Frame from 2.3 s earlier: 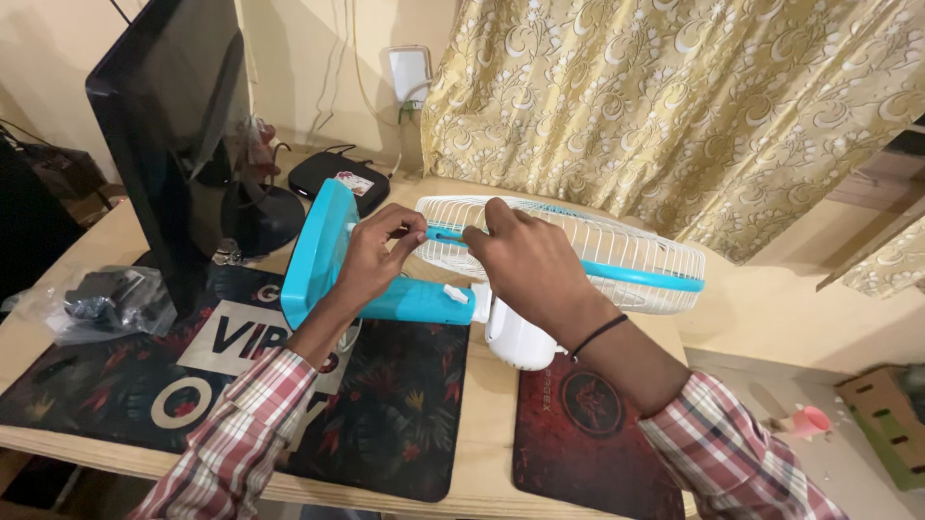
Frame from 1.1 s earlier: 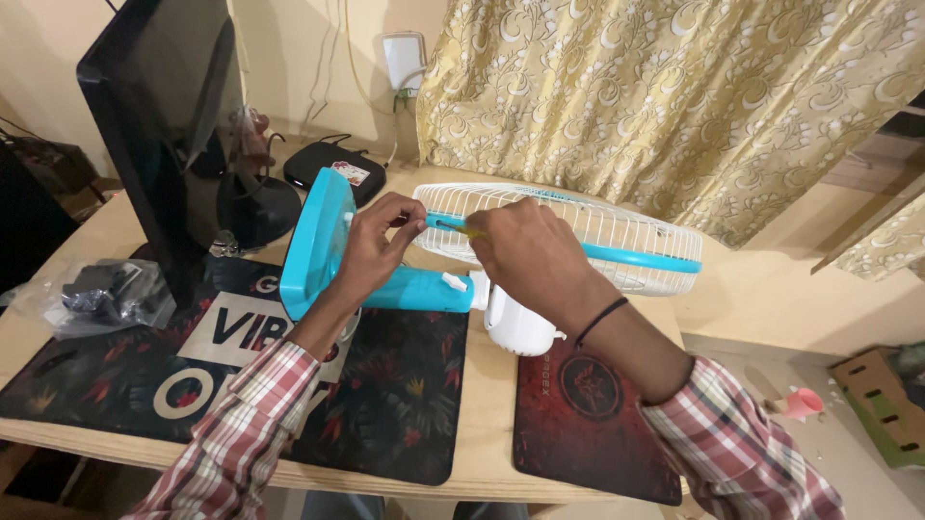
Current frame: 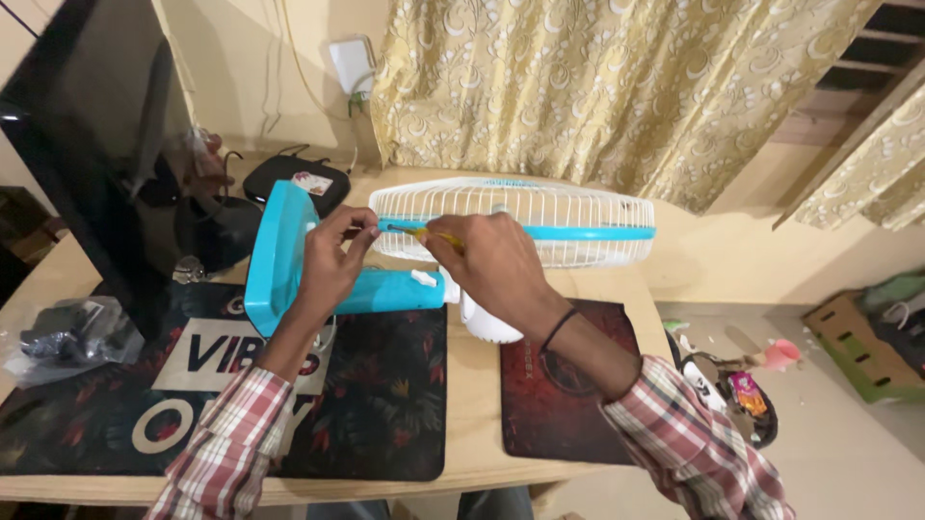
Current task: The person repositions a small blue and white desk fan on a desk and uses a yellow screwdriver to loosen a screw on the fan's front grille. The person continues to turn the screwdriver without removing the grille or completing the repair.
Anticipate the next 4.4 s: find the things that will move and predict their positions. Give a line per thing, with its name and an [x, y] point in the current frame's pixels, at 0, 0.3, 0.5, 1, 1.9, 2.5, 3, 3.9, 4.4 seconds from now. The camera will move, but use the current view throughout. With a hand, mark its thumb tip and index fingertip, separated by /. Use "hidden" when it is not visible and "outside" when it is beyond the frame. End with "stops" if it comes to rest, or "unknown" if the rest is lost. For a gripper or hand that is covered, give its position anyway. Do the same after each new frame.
yellow screwdriver: [425, 234] [430, 238] [422, 238] [402, 239] hidden hidden hidden hidden [424, 253]
right hand: [428, 242]/[431, 237] [427, 241]/[429, 231] [429, 238]/[431, 237] [399, 241]/[422, 241] [415, 260]/[424, 232] [418, 250]/[419, 239] [416, 261]/[422, 258] [425, 249]/[424, 241] [429, 271]/[430, 263]

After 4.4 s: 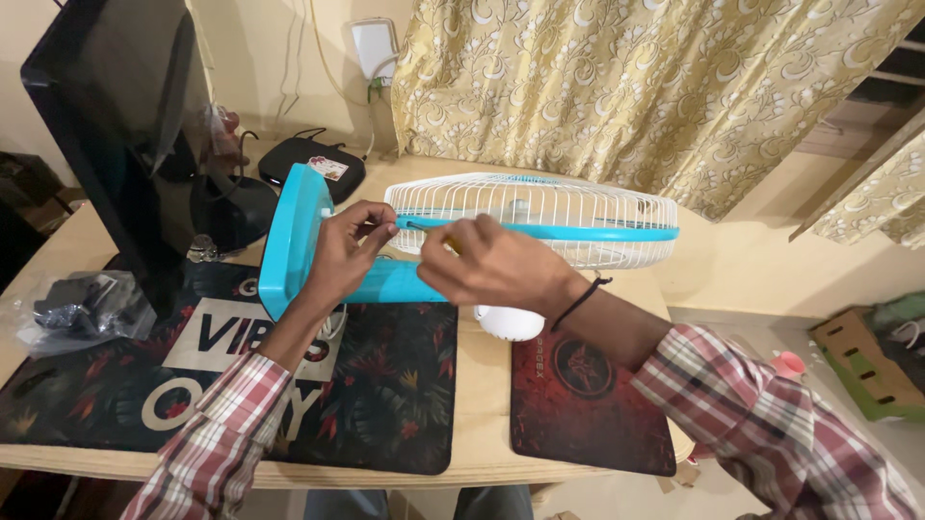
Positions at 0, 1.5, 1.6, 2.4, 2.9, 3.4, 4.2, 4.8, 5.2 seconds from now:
yellow screwdriver: [447, 244] [449, 224] [450, 224] [450, 226] [449, 236] [451, 234] [452, 233] [446, 221] [434, 241]
right hand: [451, 263]/[452, 255] [476, 241]/[470, 210] [477, 241]/[471, 217] [474, 242]/[471, 222] [467, 256]/[468, 236] [473, 254]/[470, 231] [472, 253]/[469, 230] [480, 242]/[468, 220] [458, 262]/[438, 242]

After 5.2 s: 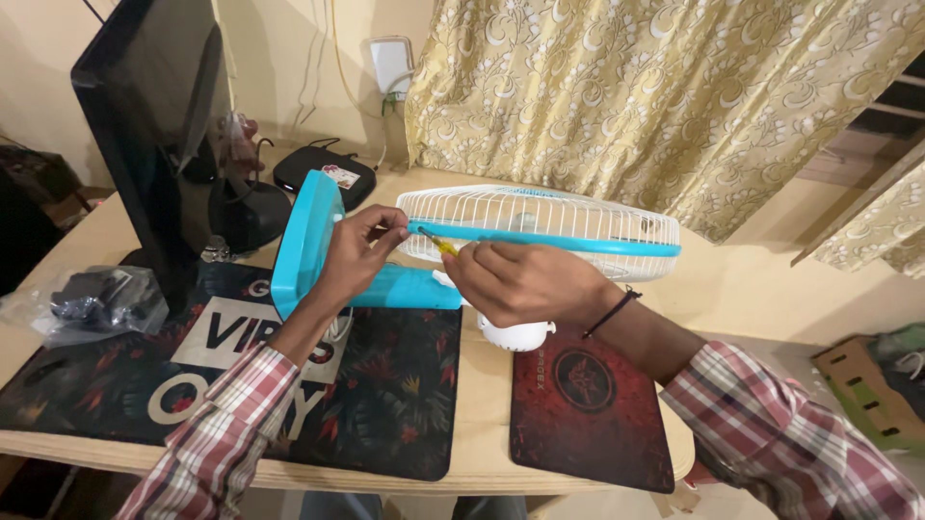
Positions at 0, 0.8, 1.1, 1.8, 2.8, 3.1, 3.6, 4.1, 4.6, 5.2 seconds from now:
yellow screwdriver: [448, 248] [463, 235] [466, 234] [452, 233] [461, 228] [450, 230] [459, 232] [463, 229] [452, 233] [467, 226]
right hand: [470, 270]/[452, 250] [505, 254]/[487, 229] [496, 251]/[492, 236] [485, 259]/[468, 229] [507, 258]/[471, 226] [484, 266]/[467, 237] [484, 262]/[465, 233] [494, 253]/[487, 224] [474, 267]/[464, 258] [495, 247]/[488, 224]

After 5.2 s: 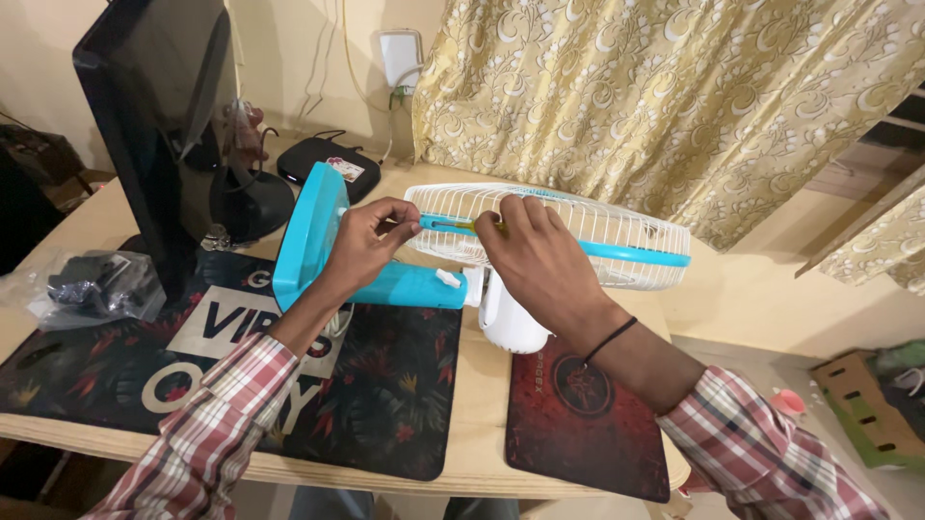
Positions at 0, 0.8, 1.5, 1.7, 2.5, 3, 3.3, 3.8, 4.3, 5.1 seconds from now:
right hand: [501, 247]/[495, 224] [477, 272]/[468, 259] [498, 246]/[490, 220] [494, 247]/[477, 220] [485, 248]/[495, 241] [492, 241]/[481, 224] [496, 244]/[487, 223] [479, 248]/[475, 220] [521, 244]/[485, 216] [498, 245]/[479, 212]

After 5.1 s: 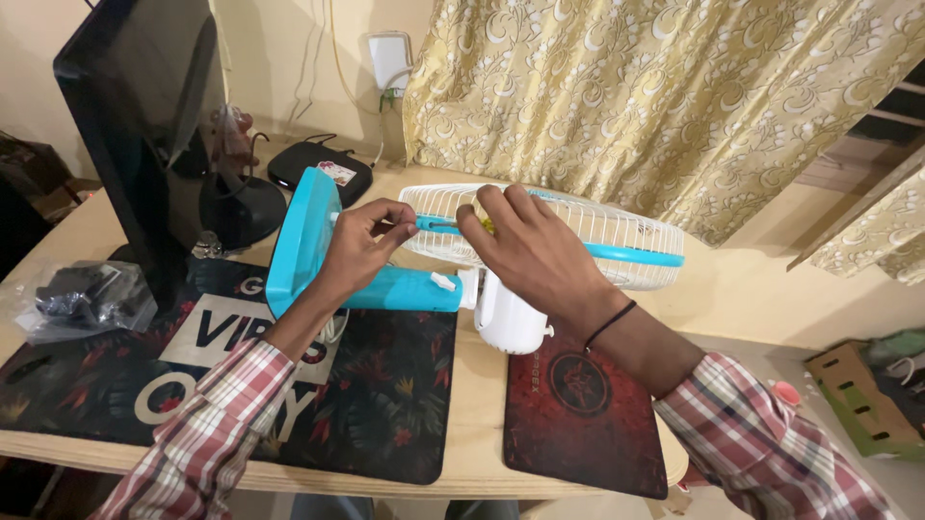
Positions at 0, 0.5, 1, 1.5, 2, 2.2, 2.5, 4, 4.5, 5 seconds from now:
yellow screwdriver: [480, 224] [462, 224] [446, 226] [460, 229] [455, 226] [479, 223] [473, 225] [460, 225] [474, 229] [458, 224]
right hand: [491, 245]/[470, 212] [497, 242]/[492, 220] [470, 254]/[460, 239] [490, 257]/[484, 232] [488, 254]/[465, 227] [479, 242]/[458, 224] [489, 248]/[473, 211] [493, 248]/[484, 217] [486, 247]/[473, 221] [488, 252]/[478, 224]

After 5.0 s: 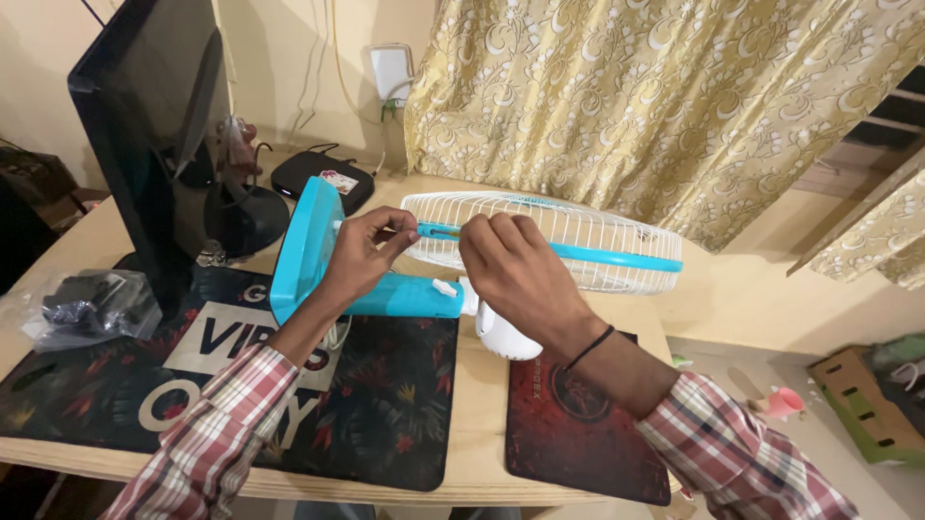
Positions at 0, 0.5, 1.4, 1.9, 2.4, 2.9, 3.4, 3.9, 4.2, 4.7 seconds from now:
yellow screwdriver: [458, 233] [475, 234] [479, 237] [465, 236] [478, 238] [458, 235] [468, 240] [461, 234] [480, 236] [460, 236]

